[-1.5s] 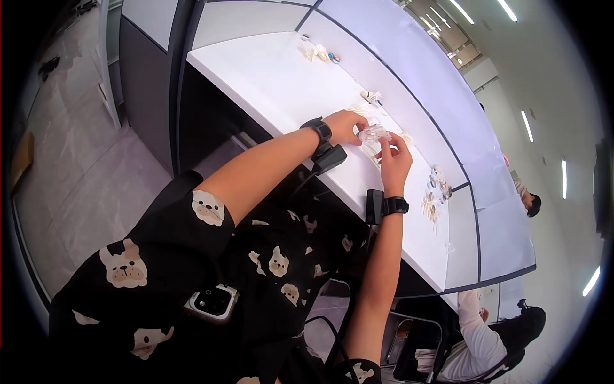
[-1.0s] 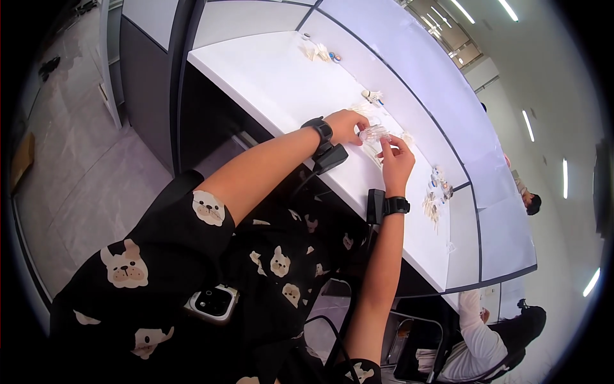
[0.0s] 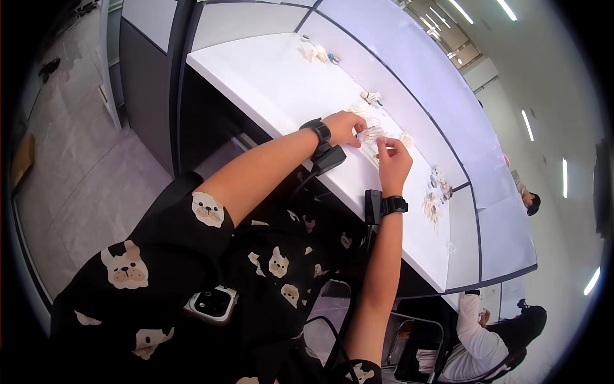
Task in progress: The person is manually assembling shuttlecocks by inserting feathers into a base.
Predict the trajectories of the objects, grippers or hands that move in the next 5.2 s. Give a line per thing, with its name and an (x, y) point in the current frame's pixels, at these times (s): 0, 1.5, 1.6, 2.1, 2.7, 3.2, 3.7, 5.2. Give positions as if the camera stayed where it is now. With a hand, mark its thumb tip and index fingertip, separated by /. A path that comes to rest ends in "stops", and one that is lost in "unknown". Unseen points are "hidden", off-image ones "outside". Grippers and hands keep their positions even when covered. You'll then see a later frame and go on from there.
pile of loose white and grey feathers: (432, 210) (432, 210) (432, 210) (432, 210) (432, 210) (432, 210) (432, 210) (413, 180)
right hand: (379, 141)/(382, 143) (380, 141)/(379, 145) (380, 141)/(379, 145) (379, 142)/(378, 145) (376, 141)/(377, 145) (382, 140)/(375, 146) (401, 154)/(394, 160) (400, 179)/(409, 178)

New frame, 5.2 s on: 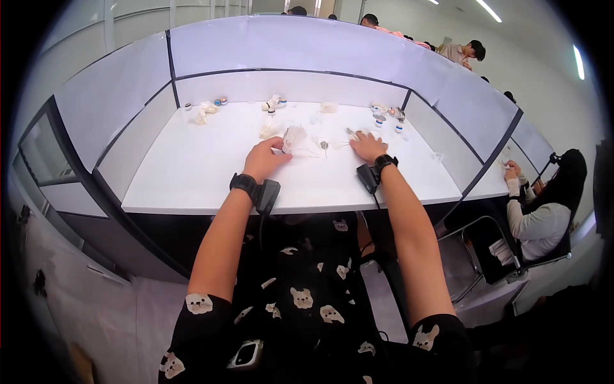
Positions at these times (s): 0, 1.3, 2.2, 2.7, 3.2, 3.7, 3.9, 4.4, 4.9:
partly assembled shuttlecock with blue-banded base: (293, 140) (288, 135) (288, 134) (269, 113) (281, 121) (290, 127) stops
pile of loose white and grey feathers: (358, 136) (310, 150) (301, 150) stops
left hand: (289, 158)/(285, 148) (289, 155)/(278, 138) (291, 153)/(283, 143) (283, 127)/(275, 124) (291, 135)/(281, 135) (291, 146)/(283, 133) (289, 145)/(279, 137) (290, 148)/(283, 136) (290, 147)/(284, 137)
right hand: (350, 142)/(358, 133) (330, 151)/(329, 142) (306, 133)/(309, 132) (302, 141)/(310, 133) (310, 134)/(310, 120) (310, 120)/(314, 110) (316, 114)/(320, 107) (313, 115)/(318, 109) (312, 116)/(317, 111)

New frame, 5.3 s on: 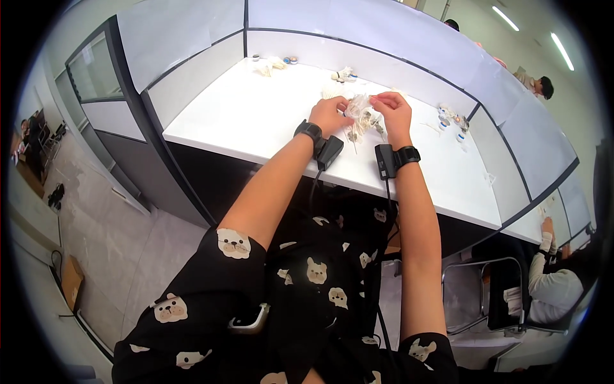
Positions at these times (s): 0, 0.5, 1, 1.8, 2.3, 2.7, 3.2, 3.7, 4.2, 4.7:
partly assembled shuttlecock with blue-banded base: (356, 108) (354, 107) (351, 106) (352, 107) (353, 103) (351, 95) hidden hidden hidden (352, 104)
left hand: (352, 122)/(348, 111) (348, 121)/(345, 106) (349, 119)/(344, 105) (349, 119)/(345, 107) (349, 114)/(344, 104) (350, 111)/(344, 97) (354, 103)/(346, 91) (354, 105)/(347, 95) (350, 109)/(347, 96) (352, 117)/(348, 103)
right hand: (372, 101)/(377, 97) (370, 102)/(376, 98) (369, 103)/(374, 99) (368, 105)/(373, 101) (368, 102)/(372, 97) (375, 105)/(374, 101) (371, 118)/(369, 109) (373, 103)/(379, 102) (374, 100)/(375, 95) (370, 108)/(374, 102)

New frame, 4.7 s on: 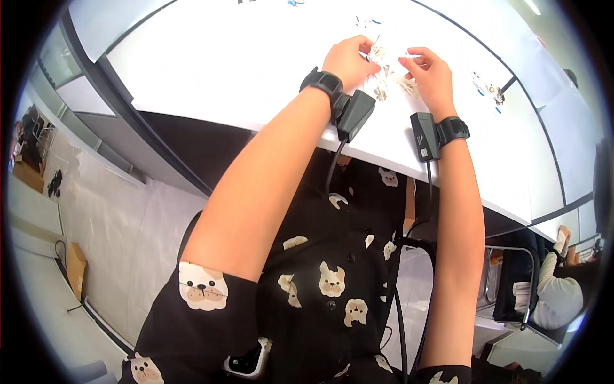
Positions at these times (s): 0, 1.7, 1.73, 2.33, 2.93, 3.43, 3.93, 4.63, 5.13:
partly assembled shuttlecock with blue-banded base: (377, 54) (377, 54) (378, 54) (381, 52) (382, 50) (378, 53) (374, 55) (388, 45) (388, 56)
white feather: (407, 58) (415, 48) (414, 48) (419, 55) (414, 52) (415, 44) (415, 44) (411, 64) (415, 68)
left hand: (377, 70)/(371, 52) (372, 74)/(367, 58) (372, 74)/(367, 58) (374, 72)/(369, 57) (377, 69)/(371, 54) (381, 52)/(367, 43) (383, 69)/(369, 56) (393, 65)/(378, 58) (393, 73)/(372, 67)
right hand: (401, 60)/(405, 54) (410, 55)/(417, 38) (410, 55)/(417, 38) (420, 45)/(423, 32) (419, 55)/(413, 39) (417, 43)/(411, 40) (415, 39)/(410, 39) (406, 59)/(410, 46) (408, 68)/(415, 54)

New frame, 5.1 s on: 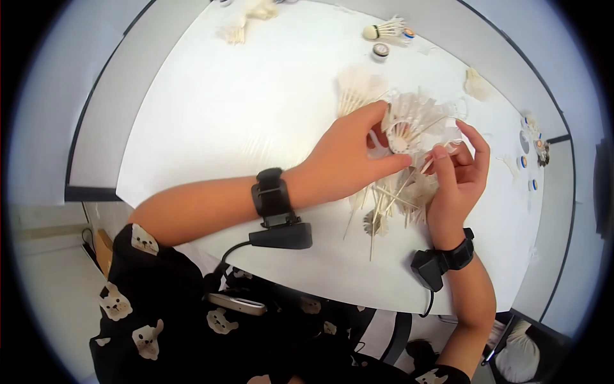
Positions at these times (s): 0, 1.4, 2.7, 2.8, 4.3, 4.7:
partly assembled shuttlecock with blue-banded base: (411, 126) (395, 138) (396, 123) (397, 125) (396, 153) (396, 152)
white feather: (444, 148) (454, 140) (470, 145) (470, 145) (429, 154) (428, 156)
left hand: (407, 163)/(383, 138) (395, 166)/(378, 131) (392, 160)/(382, 118) (392, 163)/(383, 119) (382, 170)/(387, 135) (379, 169)/(382, 134)
right hand: (435, 149)/(453, 120) (447, 141)/(467, 119) (469, 144)/(486, 128) (471, 144)/(487, 129) (435, 168)/(446, 157) (436, 168)/(448, 158)

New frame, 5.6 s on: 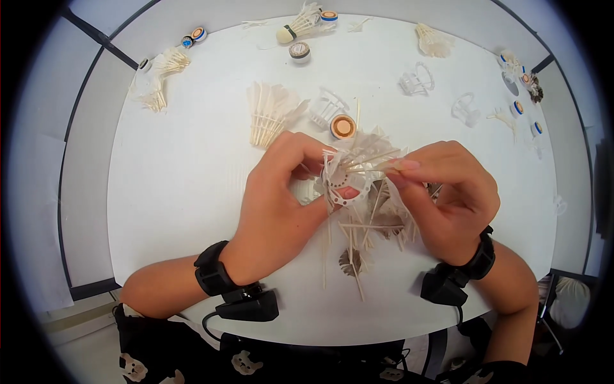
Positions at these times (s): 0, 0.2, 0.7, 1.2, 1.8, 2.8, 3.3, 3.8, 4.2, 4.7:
partly assembled shuttlecock with blue-banded base: (351, 170) (350, 170) (330, 137) (324, 132) (329, 133) (362, 170) (361, 170) (347, 180) (348, 179) (355, 185)
white feather: hidden hidden hidden hidden (376, 156) (423, 128) (461, 145) (432, 165) (414, 167) (405, 167)
left hand: (347, 195)/(330, 160) (351, 194)/(332, 161) (349, 176)/(324, 145) (344, 173)/(322, 137) (349, 177)/(324, 141) (349, 196)/(340, 160) (350, 196)/(340, 156) (352, 200)/(339, 160) (350, 200)/(338, 159) (358, 203)/(348, 159)
right hand: (398, 178)/(400, 166) (395, 180)/(397, 169) (422, 149)/(419, 126) (392, 171)/(383, 126) (385, 164)/(394, 148) (414, 143)/(420, 127) (446, 142)/(459, 132) (417, 173)/(446, 150) (402, 174)/(424, 155) (398, 172)/(407, 156)

